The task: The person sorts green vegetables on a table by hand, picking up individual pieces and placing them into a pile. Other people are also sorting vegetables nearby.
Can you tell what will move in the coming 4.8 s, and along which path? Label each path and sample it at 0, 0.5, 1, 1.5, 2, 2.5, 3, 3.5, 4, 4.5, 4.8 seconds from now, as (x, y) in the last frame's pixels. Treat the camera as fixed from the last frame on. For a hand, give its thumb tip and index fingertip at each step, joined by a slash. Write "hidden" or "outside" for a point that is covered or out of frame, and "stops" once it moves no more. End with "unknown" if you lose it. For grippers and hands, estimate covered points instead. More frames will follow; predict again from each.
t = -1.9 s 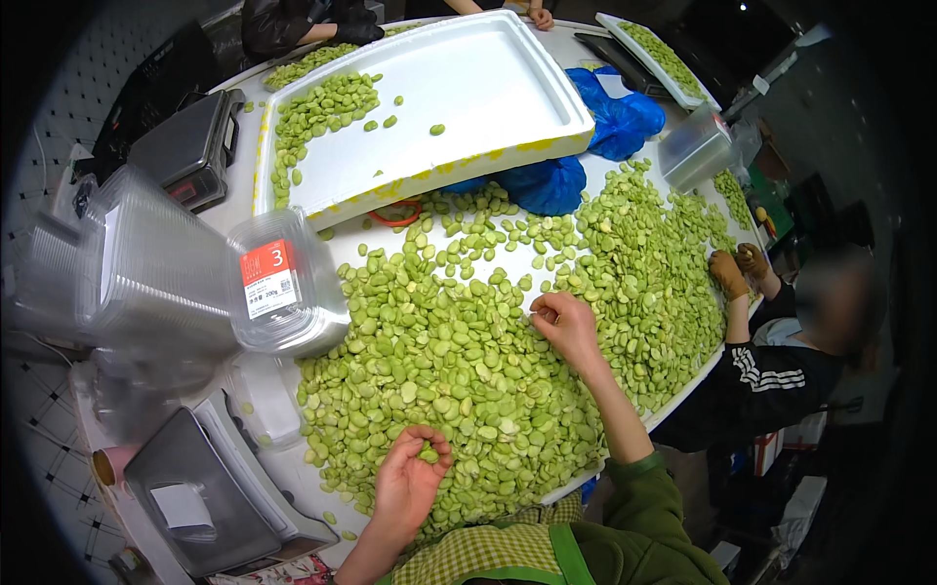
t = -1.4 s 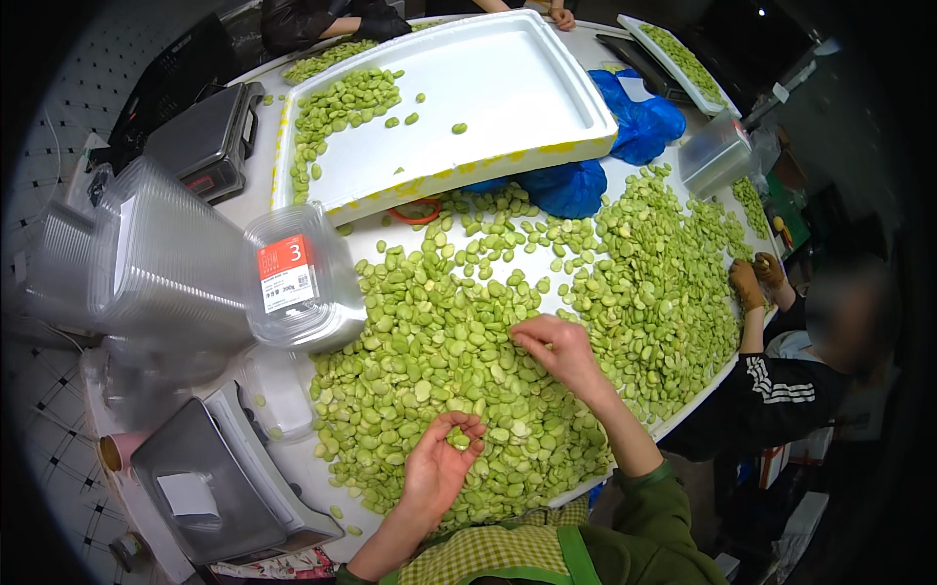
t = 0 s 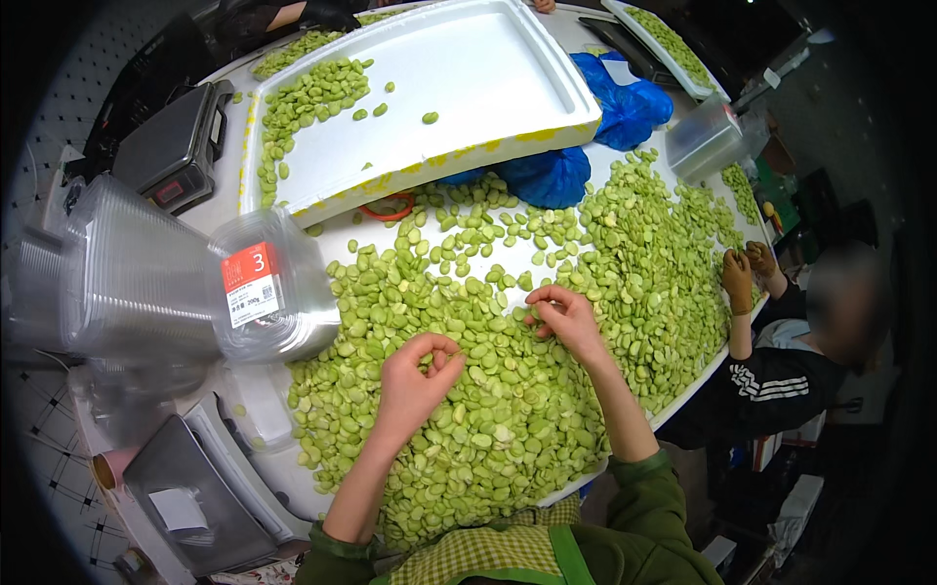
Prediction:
handful of green broad beans: (426, 361) (410, 425) (418, 433) (460, 422) (395, 438) (418, 464) (404, 474) (412, 478) stops
left hand: (451, 356)/(446, 359) (405, 395)/(415, 409) (417, 404)/(427, 415) (443, 396)/(467, 386) (385, 417)/(399, 412) (410, 447)/(418, 439) (396, 456)/(404, 450) (403, 460)/(411, 452) stops
right hand: (535, 305)/(529, 298) (511, 315)/(501, 301) (513, 311)/(507, 305) (484, 426)/(467, 412) (590, 316)/(604, 291) (498, 408)/(491, 370) (521, 305)/(535, 272) (530, 415)/(540, 370) (530, 356)/(561, 322) (536, 355)/(540, 318) (633, 354)/(645, 333)

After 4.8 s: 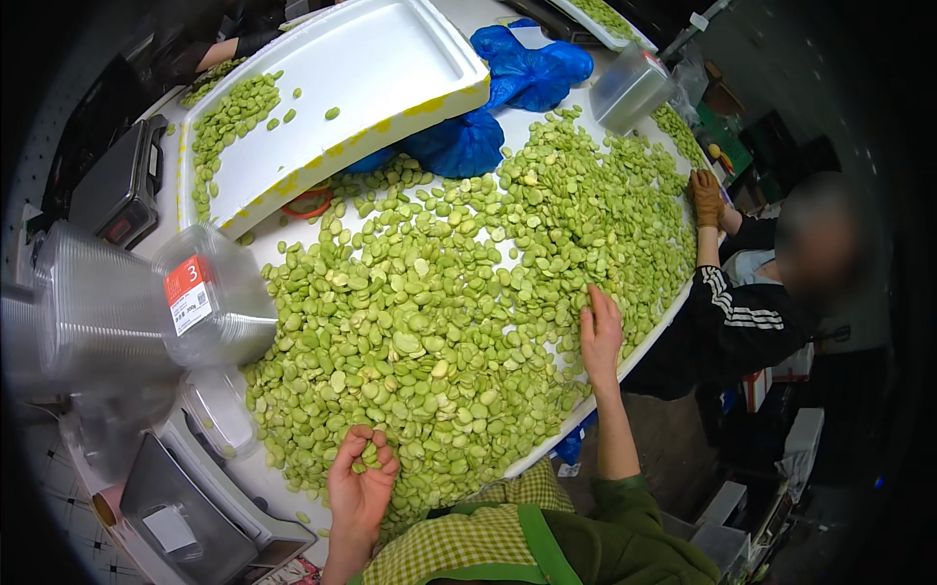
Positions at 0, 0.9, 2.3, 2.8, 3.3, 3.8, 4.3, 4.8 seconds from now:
right hand: (578, 308)/(588, 285) (548, 273)/(540, 244) (515, 282)/(512, 268) (491, 282)/(489, 270) (572, 320)/(572, 306) (537, 342)/(529, 321) (553, 285)/(550, 261) (536, 304)/(534, 285)

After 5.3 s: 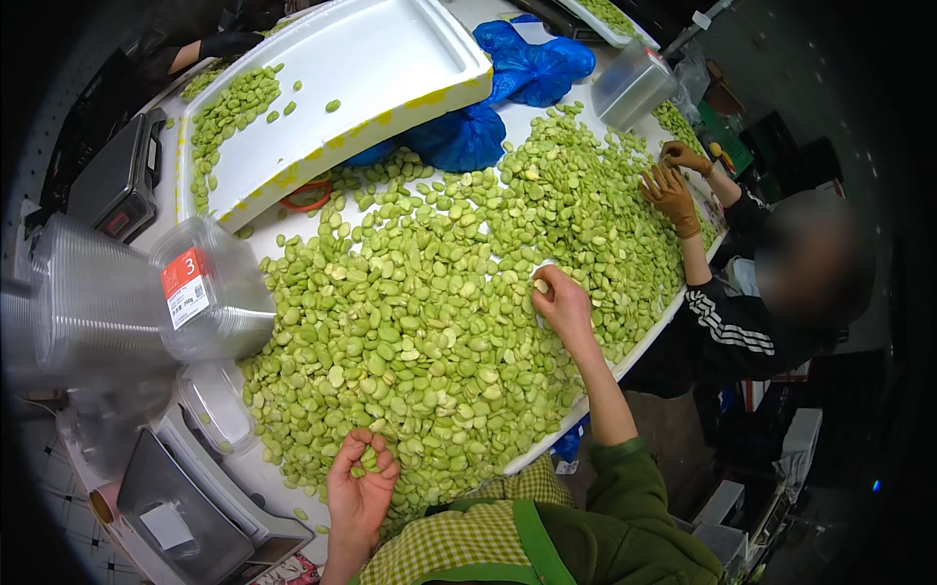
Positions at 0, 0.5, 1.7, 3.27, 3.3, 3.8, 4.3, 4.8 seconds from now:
handful of green broad beans: (366, 461) (365, 462) (396, 465) (432, 451) (432, 452) (414, 462) stops
left hand: (357, 445)/(361, 438) (356, 447)/(361, 440) (391, 451)/(397, 442) (414, 435)/(430, 426) (411, 431)/(430, 423) (397, 440)/(413, 440) (392, 442)/(406, 440) (402, 445)/(411, 436)
right hand: (535, 293)/(538, 282) (525, 296)/(524, 280) (501, 332)/(502, 321) (470, 418)/(462, 396) (459, 437)/(448, 414) (586, 286)/(602, 266) (540, 308)/(545, 287) (525, 321)/(530, 311)

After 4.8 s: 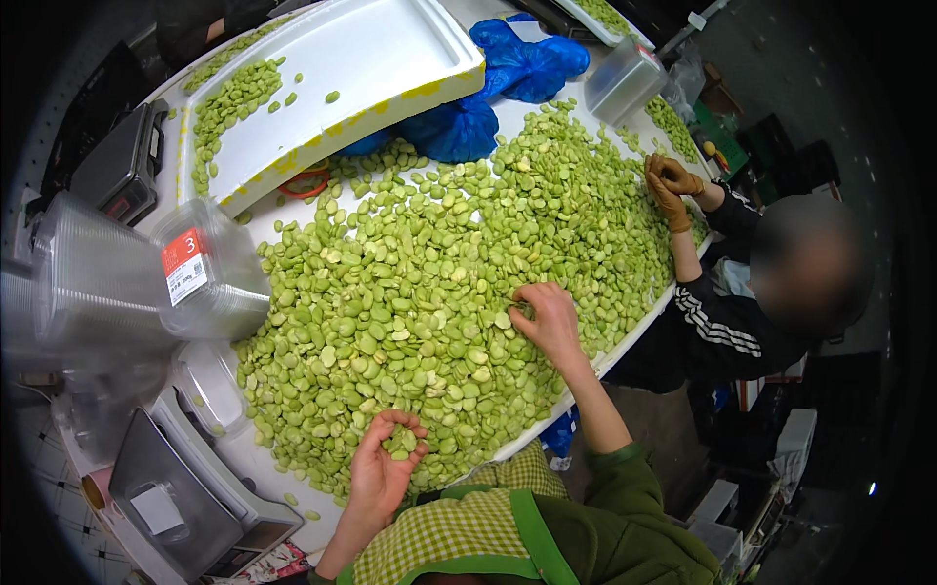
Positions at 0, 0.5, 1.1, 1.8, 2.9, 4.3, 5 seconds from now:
handful of green broad beans: (400, 442) (420, 442) (384, 447) (374, 455) (377, 447) (385, 441) (403, 413)
left hand: (391, 426)/(400, 418) (405, 414)/(425, 414) (374, 422)/(387, 421) (362, 430)/(374, 425) (372, 425)/(378, 417) (379, 419)/(386, 410) (388, 387)/(409, 383)
right hand: (514, 308)/(519, 298) (502, 342)/(499, 318) (433, 384)/(422, 341) (510, 331)/(522, 296) (527, 259)/(518, 216) (500, 246)/(502, 233) (502, 222)/(501, 205)

